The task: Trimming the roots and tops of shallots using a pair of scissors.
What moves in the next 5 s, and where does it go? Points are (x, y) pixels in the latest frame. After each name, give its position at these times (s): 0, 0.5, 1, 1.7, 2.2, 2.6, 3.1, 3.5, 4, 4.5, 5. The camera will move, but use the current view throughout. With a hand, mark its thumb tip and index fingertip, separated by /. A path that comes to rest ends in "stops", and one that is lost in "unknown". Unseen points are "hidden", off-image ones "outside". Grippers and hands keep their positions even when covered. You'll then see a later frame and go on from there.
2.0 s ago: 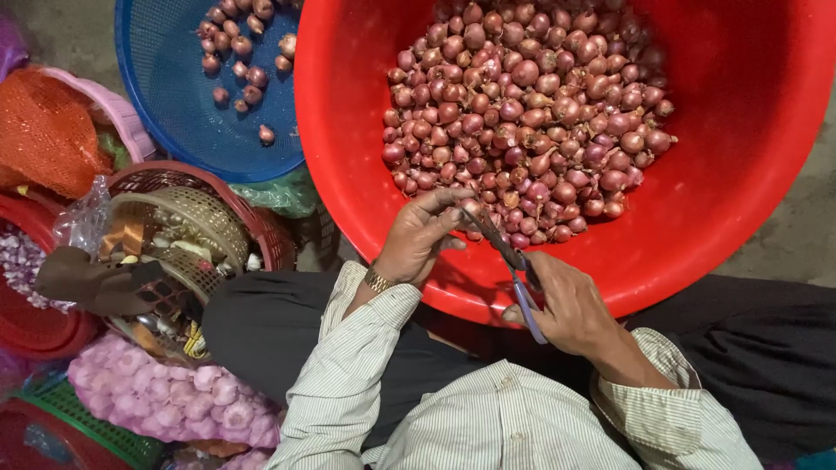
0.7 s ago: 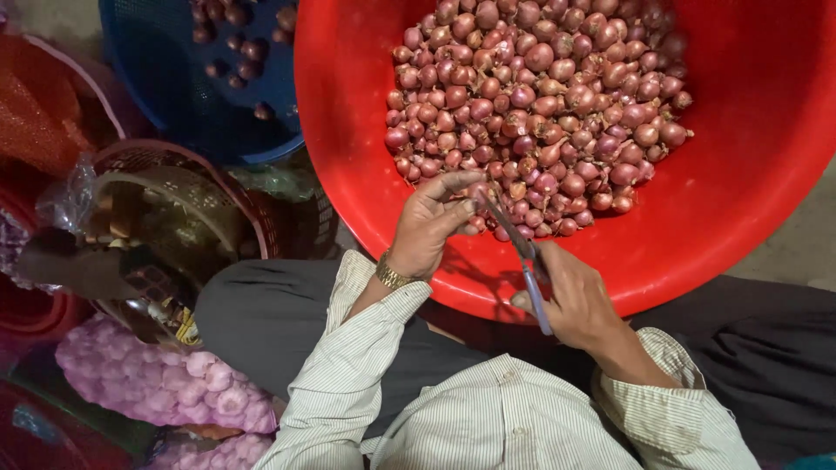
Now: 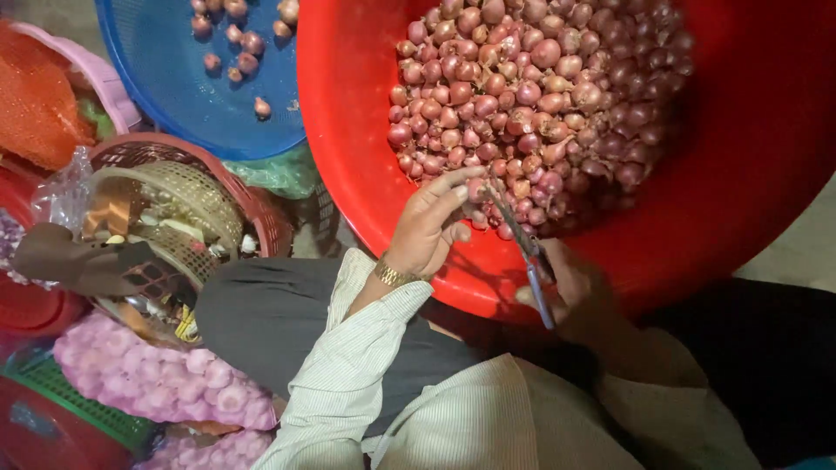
scissors with lavender handles: (530, 251) (526, 253) (565, 230) (576, 220) (551, 225) (522, 255) (520, 245) (521, 250) (523, 249) (524, 255) (528, 255)
small pink shallot: hidden hidden hidden hidden (500, 189) (465, 194) (473, 207) (474, 202) (478, 202) (470, 200) (474, 194)
left hand: (461, 188)/(478, 166) (468, 197)/(484, 201) (381, 123)/(390, 131) (493, 214)/(488, 212) (495, 200)/(512, 187) (448, 199)/(455, 175) (474, 215)/(473, 191) (474, 208)/(472, 188) (475, 215)/(474, 183) (465, 206)/(468, 181) (466, 202)/(470, 172)
right hand: (507, 299)/(533, 264) (514, 292)/(538, 260) (541, 269)/(549, 256) (550, 253)/(553, 243) (535, 265)/(541, 259) (510, 311)/(524, 266) (509, 289)/(536, 259) (516, 287)/(535, 270) (507, 295)/(540, 250) (519, 288)/(532, 271) (507, 308)/(536, 269)

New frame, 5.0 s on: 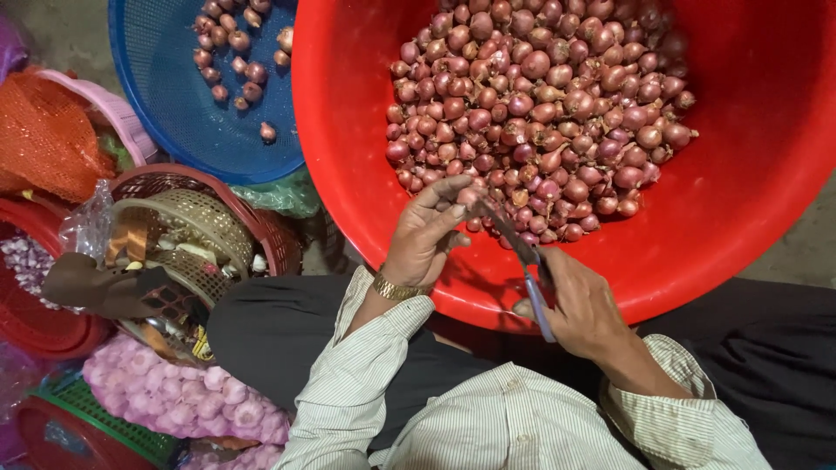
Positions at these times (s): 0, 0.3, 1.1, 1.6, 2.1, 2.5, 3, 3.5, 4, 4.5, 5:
scissors with lavender handles: (528, 257) (523, 250) (528, 258) (569, 228) (575, 216) (561, 223) (534, 249) (519, 246) (540, 248) (521, 260) (640, 207)
small pink shallot: (470, 198) (479, 206) (477, 208) (343, 125) hidden hidden hidden hidden hidden hidden hidden
pale pink shallot: hidden hidden hidden hidden hidden hidden (473, 191) (469, 208) (470, 199) (475, 214) hidden
left hand: (463, 207)/(466, 178) (469, 216)/(470, 194) (469, 210)/(473, 200) (331, 126)/(326, 120) (487, 195)/(495, 177) (504, 234)/(500, 235) (473, 209)/(470, 177) (479, 220)/(471, 197) (475, 211)/(469, 180) (475, 214)/(471, 194) (464, 214)/(467, 208)
right hand: (508, 310)/(536, 271) (501, 299)/(542, 256) (515, 298)/(534, 272) (565, 256)/(547, 260) (582, 238)/(551, 248) (538, 262)/(548, 256) (530, 278)/(534, 273) (522, 284)/(538, 248) (534, 285)/(540, 271) (504, 309)/(525, 276) (640, 225)/(591, 239)

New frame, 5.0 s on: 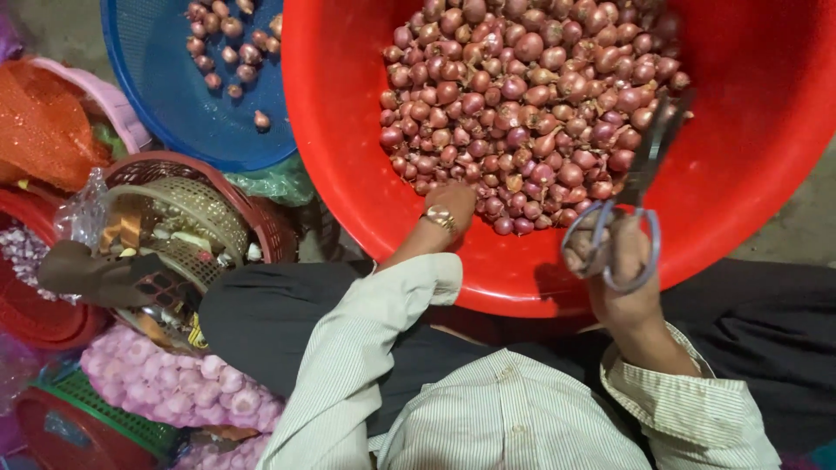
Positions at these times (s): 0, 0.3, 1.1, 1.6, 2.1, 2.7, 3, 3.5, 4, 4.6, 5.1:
scissors with lavender handles: (632, 196) (602, 200) (513, 244) (515, 242) (601, 204) (610, 195) (559, 219) (521, 252) (514, 239) (524, 251) (522, 248)
small red shallot: hidden hidden (466, 180) (476, 193) hidden hidden hidden hidden hidden hidden hidden
left hand: (459, 208)/(462, 203) (479, 213)/(476, 211) (459, 186)/(457, 160) (478, 199)/(472, 176) (227, 98)/(231, 97) (506, 226)/(497, 220) (494, 181)/(498, 173) (461, 196)/(459, 157) (478, 217)/(475, 190) (475, 203)/(470, 169) (473, 203)/(464, 160)
right hand: (632, 214)/(583, 229) (573, 226)/(566, 248) (496, 296)/(525, 261) (507, 272)/(521, 281) (593, 211)/(566, 240) (589, 215)/(578, 237) (544, 248)/(548, 260) (509, 295)/(521, 268) (509, 277)/(538, 251) (509, 290)/(529, 270) (505, 297)/(534, 265)

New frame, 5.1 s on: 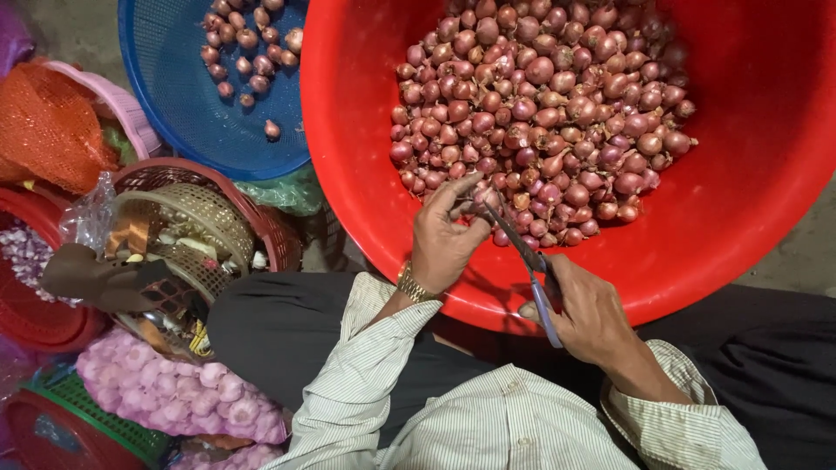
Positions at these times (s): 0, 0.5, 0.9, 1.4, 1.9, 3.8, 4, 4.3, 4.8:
scissors with lavender handles: (533, 261) (528, 256) (541, 260) (531, 259) (533, 261) (569, 243) (598, 236) (631, 207) (603, 222)
left hand: (487, 216)/(479, 174) (493, 227)/(490, 209) (490, 221)/(491, 185) (481, 212)/(482, 180) (492, 219)/(486, 189) unknown
right hand: (516, 310)/(544, 278) (517, 302)/(546, 276) (529, 287)/(543, 281) (508, 307)/(543, 279) (518, 297)/(541, 283) (557, 264)/(563, 265) (580, 252)/(583, 265) (604, 233)/(602, 250) (578, 255)/(580, 259)

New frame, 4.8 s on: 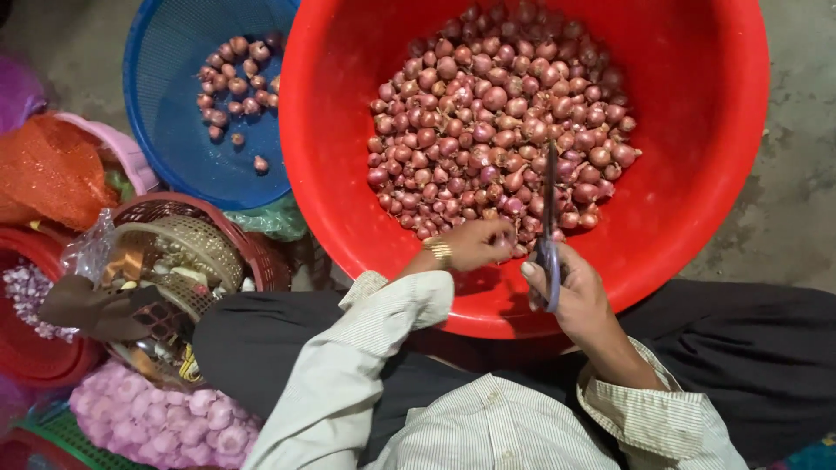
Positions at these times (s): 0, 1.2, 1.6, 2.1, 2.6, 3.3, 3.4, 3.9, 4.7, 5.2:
scissors with lavender handles: (547, 235) (488, 265) (502, 261) (492, 266) (548, 231) (558, 218) (557, 220) (502, 259) (489, 260) (489, 261)
oval purple-pink shallot: (504, 242) (441, 224) (447, 216) (436, 211) (243, 134) hidden hidden hidden hidden hidden
small purple shallot: hidden hidden hidden hidden hidden hidden hidden (450, 206) (441, 209) (454, 225)
left hand: (504, 252)/(510, 245) (451, 242)/(447, 210) (444, 225)/(447, 197) (428, 219)/(431, 189) (249, 145)/(264, 136) (484, 245)/(480, 225) (485, 245)/(487, 238) (445, 209)/(449, 190) (441, 213)/(435, 192) (455, 225)/(449, 210)
right hand: (528, 267)/(532, 270) (483, 301)/(513, 288) (490, 293)/(505, 285) (479, 307)/(498, 280) (552, 247)/(523, 269) (547, 230)/(534, 254) (541, 234)/(534, 256) (496, 297)/(498, 281) (471, 310)/(500, 277) (484, 290)/(495, 297)

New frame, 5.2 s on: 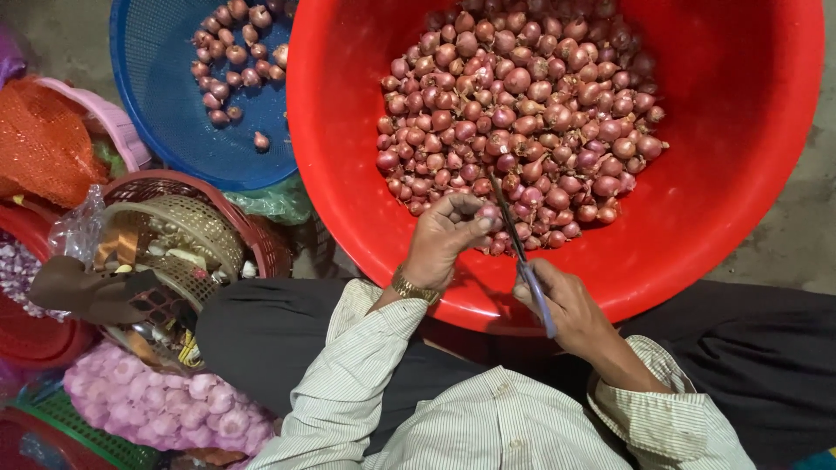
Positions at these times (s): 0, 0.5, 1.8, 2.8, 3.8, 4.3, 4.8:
scissors with lavender handles: (521, 257) (599, 218) (518, 258) (527, 258) (519, 258) (552, 242) (583, 225)
left hand: (489, 219)/(481, 202) (281, 97)/(297, 92) (476, 223)/(477, 194) (468, 210)/(469, 188) (472, 212)/(476, 191) (433, 178)/(442, 176) (418, 151)/(429, 161)
right hand: (515, 287)/(525, 294) (594, 234)/(569, 247) (505, 305)/(532, 278) (518, 302)/(528, 276) (510, 293)/(528, 281) (545, 265)/(538, 278) (587, 239)/(557, 260)

